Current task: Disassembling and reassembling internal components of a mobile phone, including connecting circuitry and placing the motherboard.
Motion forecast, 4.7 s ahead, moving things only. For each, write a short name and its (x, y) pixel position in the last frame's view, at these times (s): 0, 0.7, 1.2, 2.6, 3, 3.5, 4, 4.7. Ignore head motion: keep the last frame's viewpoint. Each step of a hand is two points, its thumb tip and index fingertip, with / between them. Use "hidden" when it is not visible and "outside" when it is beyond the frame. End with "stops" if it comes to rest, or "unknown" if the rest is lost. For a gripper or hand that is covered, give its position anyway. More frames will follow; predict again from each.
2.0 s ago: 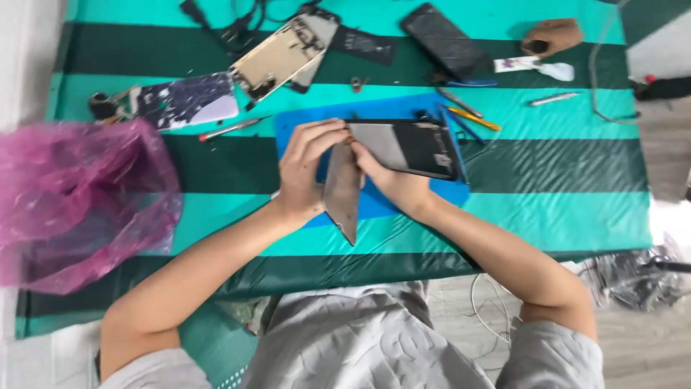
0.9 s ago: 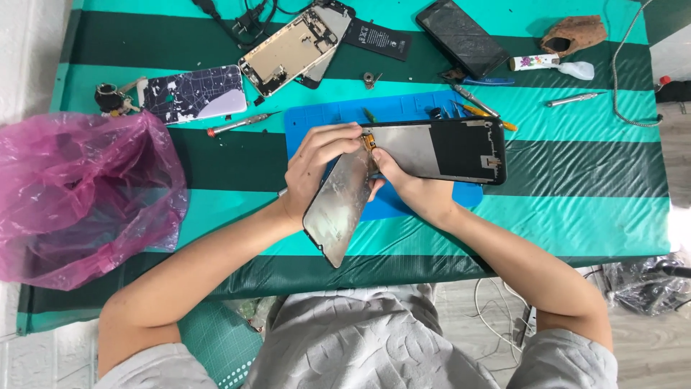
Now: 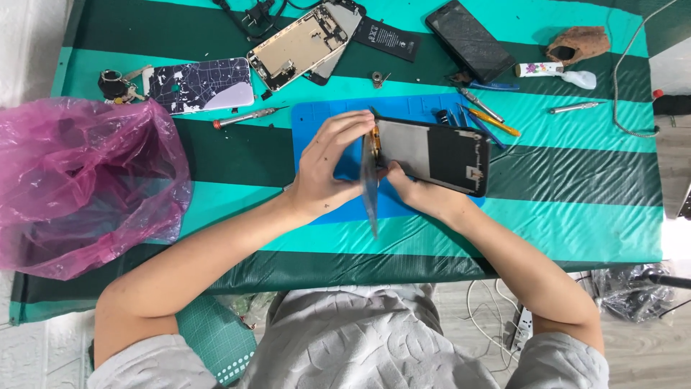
black smartphone with loose screen: (421, 157) (420, 135) (424, 135) (417, 136) (429, 133) (411, 128) (397, 122) (387, 146)
left hand: (388, 170)/(374, 124) (385, 172)/(376, 109) (394, 181)/(380, 114) (373, 163)/(387, 175) (382, 175)/(392, 170) (389, 181)/(375, 108) (389, 178)/(379, 103) (385, 191)/(382, 130)
right hand: (378, 161)/(390, 146) (404, 155)/(399, 120) (401, 153)/(393, 137) (412, 127)/(404, 141) (422, 137)/(400, 110) (401, 158)/(409, 119) (397, 159)/(412, 103) (379, 193)/(387, 114)

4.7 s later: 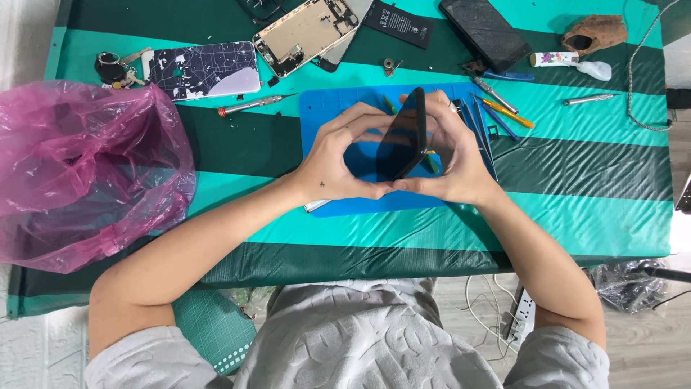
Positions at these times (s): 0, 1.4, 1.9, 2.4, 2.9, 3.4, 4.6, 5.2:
black smartphone with loose screen: (404, 137) (404, 149) (408, 149) (405, 146) (397, 135) (387, 132) (370, 129) (372, 130)
left hand: (400, 184)/(400, 121) (394, 188)/(394, 125) (397, 186)/(393, 113) (405, 178)/(396, 106) (409, 169)/(394, 99) (399, 165)/(386, 95) (367, 167)/(376, 89) (370, 175)/(364, 83)
right hand: (394, 186)/(405, 104) (386, 196)/(399, 110) (393, 193)/(403, 106) (399, 184)/(405, 106) (400, 173)/(398, 99) (387, 188)/(387, 110) (372, 188)/(374, 96) (359, 182)/(370, 102)

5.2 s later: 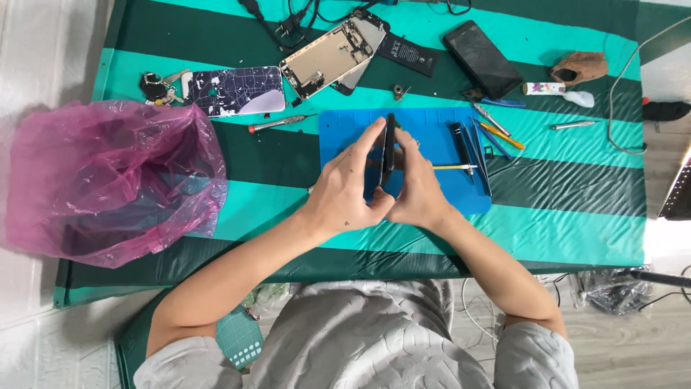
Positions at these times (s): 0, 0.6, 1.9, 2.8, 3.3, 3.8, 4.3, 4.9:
black smartphone with loose screen: (387, 151) (390, 151) (394, 158) (399, 156) (398, 154) (392, 152) (407, 183) (406, 194)
left hand: (384, 189)/(384, 116) (381, 187)/(379, 117) (376, 194)/(395, 130) (373, 191)/(399, 123) (378, 188)/(398, 120) (397, 185)/(392, 121) (399, 200)/(402, 151) (402, 209)/(397, 166)
right hand: (371, 193)/(385, 126) (369, 189)/(386, 126) (378, 192)/(378, 141) (373, 191)/(382, 130) (376, 192)/(377, 134) (395, 194)/(398, 115) (399, 215)/(410, 152) (394, 227)/(404, 175)

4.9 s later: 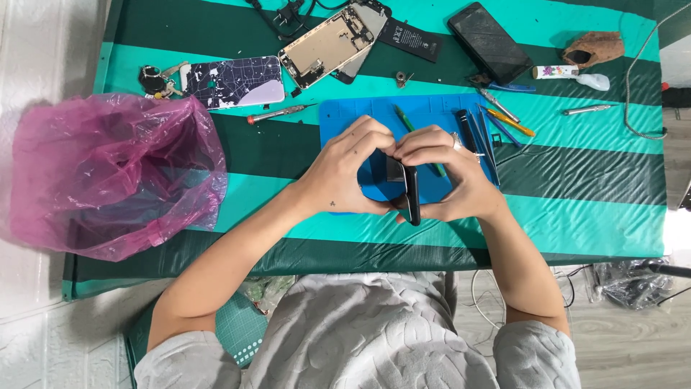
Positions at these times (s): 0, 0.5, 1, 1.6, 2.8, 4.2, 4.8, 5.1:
black smartphone with loose screen: (407, 184) (408, 195) (406, 181) (374, 136) (358, 130) (364, 131) stops
green plastic pry tool: (412, 129) (412, 129) (412, 129) (412, 129) (417, 125) (386, 126) (413, 133) (417, 139)
left hand: (404, 200)/(398, 154) (407, 205)/(399, 167) (399, 198)/(396, 151) (358, 166)/(373, 109) (349, 157)/(360, 109) (378, 151)/(381, 115) (382, 155)/(383, 110) (381, 151)/(387, 112)
right hand: (395, 219)/(404, 163) (395, 227)/(405, 177) (395, 218)/(404, 152) (442, 155)/(444, 126) (423, 160)/(431, 156) (398, 158)/(398, 165) (406, 159)/(408, 164) (405, 155)/(402, 167)

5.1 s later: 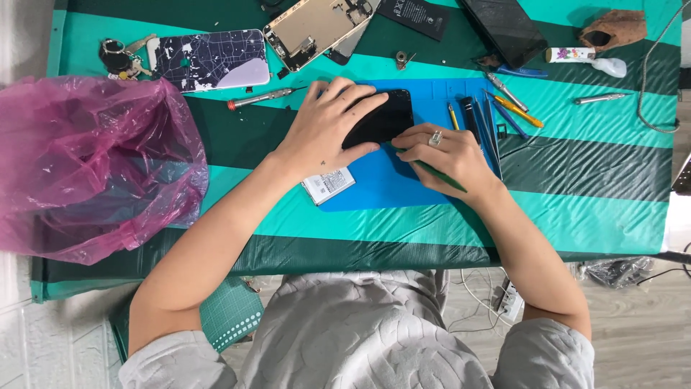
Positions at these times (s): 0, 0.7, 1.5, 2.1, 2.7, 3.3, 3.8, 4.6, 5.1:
green plastic pry tool: (430, 170) (453, 171) (455, 154) (448, 162) (438, 174) (435, 152) (436, 146) (437, 134) (446, 147)
left hand: (379, 143)/(387, 100) (378, 140)/(393, 97) (379, 138)/(383, 91) (377, 137)/(391, 96) (380, 138)/(390, 98) (377, 138)/(388, 97) (378, 138)/(388, 97) (391, 134)/(394, 74) (396, 132)/(395, 85)
right hand: (405, 150)/(401, 163) (443, 142)/(429, 147) (414, 148)/(413, 148) (420, 146)/(414, 150) (419, 146)/(405, 151) (422, 135)/(411, 136) (425, 132)/(411, 136) (422, 128)/(411, 131) (427, 133)/(413, 135)

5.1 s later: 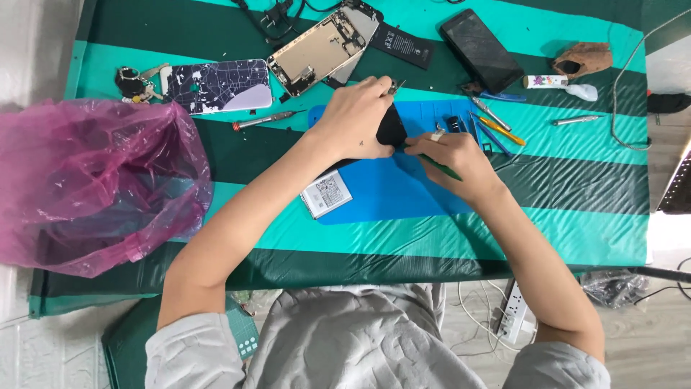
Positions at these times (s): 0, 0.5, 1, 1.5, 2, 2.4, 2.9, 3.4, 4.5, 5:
black smartphone with loose screen: (356, 138) (355, 131) (357, 129) (365, 140) (365, 142) (361, 158) (361, 162) (370, 154) (369, 130) (374, 130)
green plastic pry tool: (435, 163) (433, 159) (426, 151) (449, 153) (438, 160) (424, 159) (419, 156) (424, 150) hidden hidden
left hand: (389, 151)/(387, 109) (389, 150)/(383, 109) (392, 148)/(383, 106) (397, 160)/(400, 119) (398, 165)/(408, 114) (398, 167)/(385, 106) (401, 166)/(385, 107) (407, 155)/(402, 109) (400, 149)/(406, 99) (401, 151)/(411, 91)
right hand: (417, 152)/(405, 153) (410, 153)/(408, 144) (443, 157)/(431, 146) (442, 156)/(441, 146) (433, 159)/(426, 151) (422, 161)/(422, 152) (421, 157)/(420, 148) (429, 152)/(427, 145) (431, 149)/(424, 167) (433, 153)/(428, 159)

